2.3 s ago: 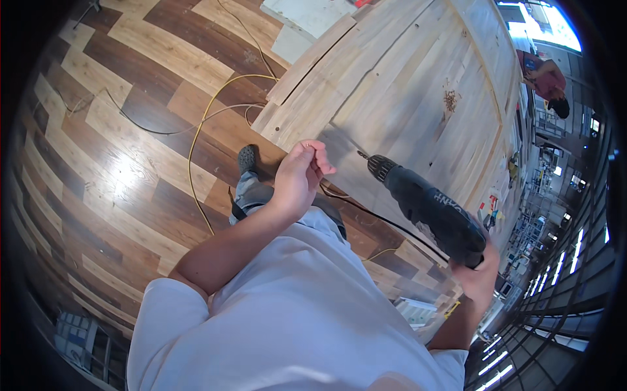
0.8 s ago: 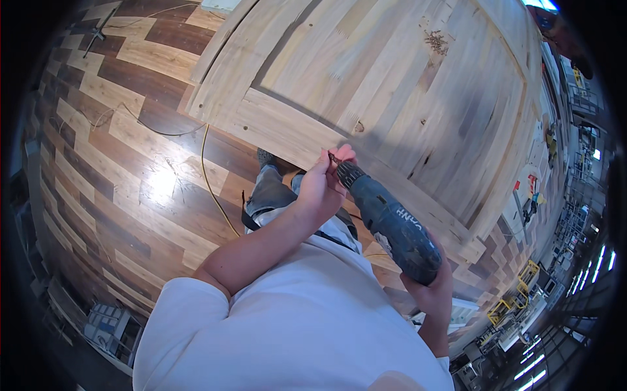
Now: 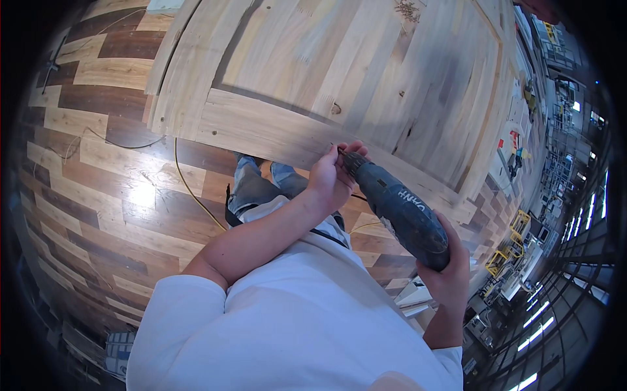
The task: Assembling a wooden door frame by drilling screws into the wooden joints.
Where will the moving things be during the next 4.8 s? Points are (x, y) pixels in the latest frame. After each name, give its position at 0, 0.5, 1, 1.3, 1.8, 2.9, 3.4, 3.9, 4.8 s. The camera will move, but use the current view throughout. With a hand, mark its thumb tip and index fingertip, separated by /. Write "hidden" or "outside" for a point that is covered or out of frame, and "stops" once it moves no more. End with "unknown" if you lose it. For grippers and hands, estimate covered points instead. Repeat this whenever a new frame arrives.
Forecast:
dark teal corded power drill: (402, 210) (405, 203) (375, 166) (373, 165) (371, 161) (368, 160) (432, 230) (422, 243) (460, 213)
left hand: (333, 146)/(345, 146) (333, 152)/(347, 157) (448, 234)/(452, 190) (445, 230)/(449, 190) (444, 227)/(446, 186) (432, 220)/(436, 176) (326, 142)/(326, 127) (359, 60)/(364, 41) outside
right hand: (424, 264)/(435, 212) (434, 257)/(437, 198) (434, 243)/(439, 196) (434, 242)/(435, 201) (431, 238)/(433, 199) (435, 229)/(429, 181) (426, 277)/(443, 252) (399, 283)/(417, 261) (453, 252)/(454, 232)

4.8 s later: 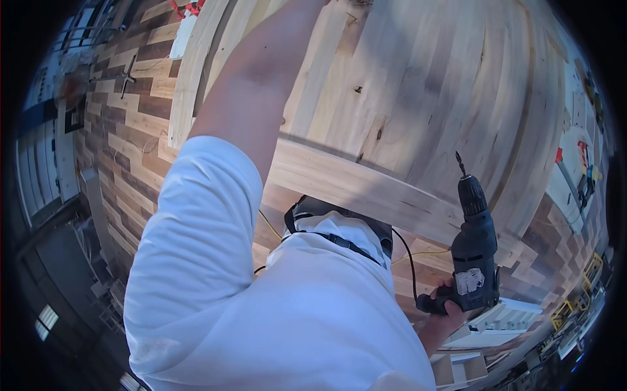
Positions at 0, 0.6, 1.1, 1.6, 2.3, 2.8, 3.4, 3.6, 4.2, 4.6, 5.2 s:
dark teal corded power drill: (474, 249) (460, 249) (398, 274) (389, 286) (437, 278) (445, 256) (419, 257) (410, 263) (397, 268) (385, 270) (382, 268)
small metal screw: hidden hidden (321, 204) (310, 208) (348, 228) (361, 199) (354, 189) (360, 185) (371, 190) (342, 206) (372, 193)
left hand: outside (308, 54)/(315, 51) (283, 230)/(286, 226) (272, 244)/(281, 243) (334, 254)/(341, 254) (347, 222)/(361, 224) (339, 205)/(350, 206) (343, 198)/(351, 200) (354, 198)/(361, 200) (347, 210)/(352, 219) (348, 205)/(357, 215)
right hand: (448, 304)/(463, 276) (431, 312)/(445, 278) (389, 327)/(409, 291) (395, 336)/(416, 293) (451, 315)/(464, 280) (454, 297)/(462, 266) (432, 302)/(444, 268) (420, 310)/(437, 271) (414, 322)/(427, 277) (408, 329)/(413, 276) (406, 325)/(407, 272)

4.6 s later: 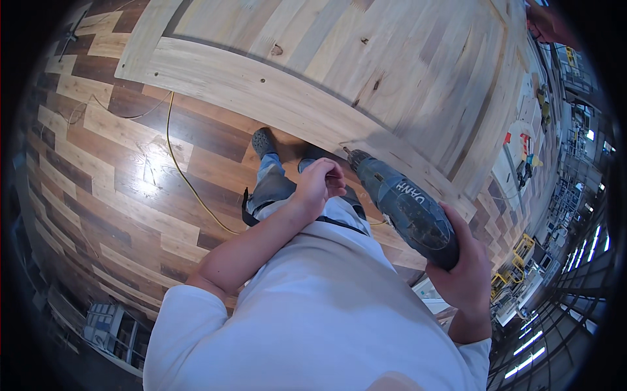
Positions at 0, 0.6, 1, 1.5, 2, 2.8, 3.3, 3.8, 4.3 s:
dark teal corded power drill: (407, 207) (408, 202) (412, 204) (417, 199) (376, 165) (370, 162) (369, 161) (403, 180) (406, 188)
left hand: (331, 159)/(338, 168) (336, 152)/(345, 163) (345, 145)/(356, 150) (351, 157)/(348, 173) (449, 236)/(430, 198) (440, 228)/(414, 191) (434, 223)/(406, 195) (429, 218)/(395, 191) (429, 219)/(393, 194)
right hand: (437, 264)/(441, 207) (441, 257)/(445, 198) (443, 261)/(450, 202) (446, 251)/(450, 192) (439, 245)/(448, 190) (436, 238)/(439, 185) (434, 233)/(432, 180) (442, 220)/(426, 164) (439, 215)/(424, 166)

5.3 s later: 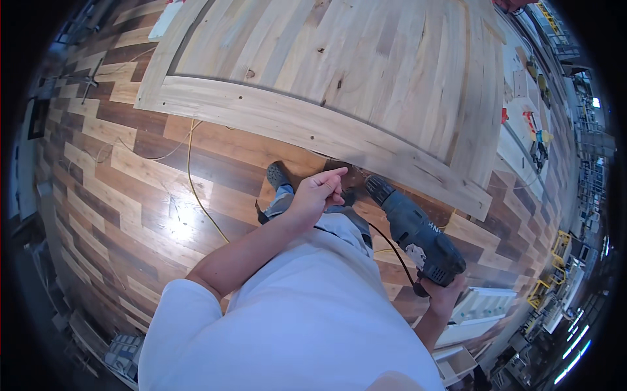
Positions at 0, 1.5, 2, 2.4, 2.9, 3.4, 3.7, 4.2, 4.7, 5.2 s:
dark teal corded power drill: (418, 233) (464, 250) (456, 225) (465, 215) (470, 211) (476, 197) (453, 172) stops
small metal screw: hidden (385, 204) (392, 171) (401, 169) (405, 175) (417, 163) stops
left hand: (336, 177)/(345, 174) (417, 213)/(420, 212) (406, 171)/(413, 171) (408, 168)/(416, 166) (409, 170)/(417, 169) (472, 184)/(465, 184) (510, 207)/(504, 182) (504, 202)/(497, 182) (498, 202)/(491, 183) (496, 200)/(490, 179)
right hand: (422, 281)/(436, 251) (477, 275)/(485, 248) (464, 264)/(475, 228) (479, 252)/(488, 216) (487, 251)/(492, 209) (499, 232)/(494, 188) (496, 226)/(494, 188) (497, 216)/(490, 178) (494, 213)/(485, 178) (496, 207)/(482, 172)

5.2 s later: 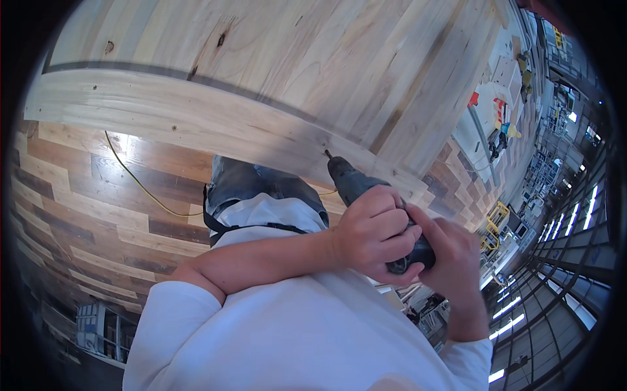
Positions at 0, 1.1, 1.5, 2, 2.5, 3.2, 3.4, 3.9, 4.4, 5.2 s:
dark teal corded power drill: (364, 191) (394, 253) (402, 255) (410, 255) (409, 256) (407, 251) (414, 248) (422, 247) (418, 229) (413, 224)
small metal screw: hidden hidden (340, 186) (348, 192) (351, 195) (358, 173) (365, 170) (366, 178) (385, 195) (383, 194)
left hand: (419, 256)/(421, 230) (332, 188)/(336, 190) (371, 219)/(376, 218) (379, 227)/(386, 228) (383, 232)/(389, 234) (373, 197)/(383, 199) (376, 189)/(388, 192) (373, 188)/(383, 191) (447, 284)/(454, 258) (448, 274)/(445, 253)
right hand: (421, 249)/(415, 205) (392, 292)/(405, 269) (403, 285)/(412, 263) (410, 282)/(418, 267) (409, 283)/(419, 266) (406, 279)/(423, 256) (416, 278)/(431, 254) (429, 278)/(441, 251) (438, 277)/(447, 247) (437, 269)/(445, 242)

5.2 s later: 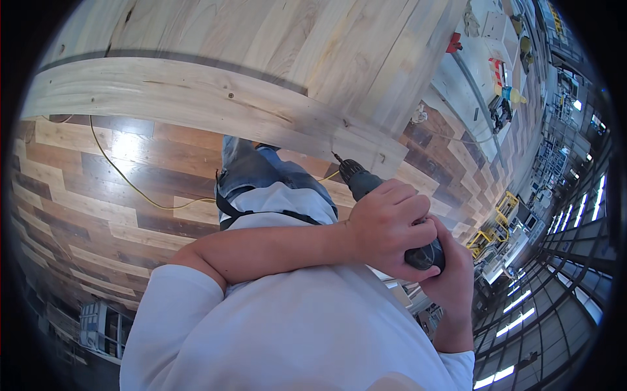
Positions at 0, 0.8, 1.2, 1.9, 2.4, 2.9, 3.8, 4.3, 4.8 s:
dark teal corded power drill: (372, 189) (366, 188) (366, 186) (399, 224) (399, 243) (414, 234) (419, 236) (419, 228) (427, 217)
small metal screw: hidden hidden hidden hidden hidden hidden (394, 205) (390, 191) (389, 180)
left hand: (433, 269)/(425, 233) (422, 260)/(416, 225) (424, 256)/(419, 220) (395, 249)/(398, 215) (323, 177)/(337, 168) (378, 181)/(382, 174) (394, 194)/(400, 192) (383, 186)/(393, 186) (380, 176)/(392, 174)
right hand: (419, 261)/(427, 217) (415, 253)/(420, 209) (417, 251)/(419, 206) (418, 263)/(426, 220) (400, 286)/(416, 258) (418, 267)/(427, 243) (426, 262)/(436, 241) (423, 258)/(433, 237) (428, 252)/(435, 234)

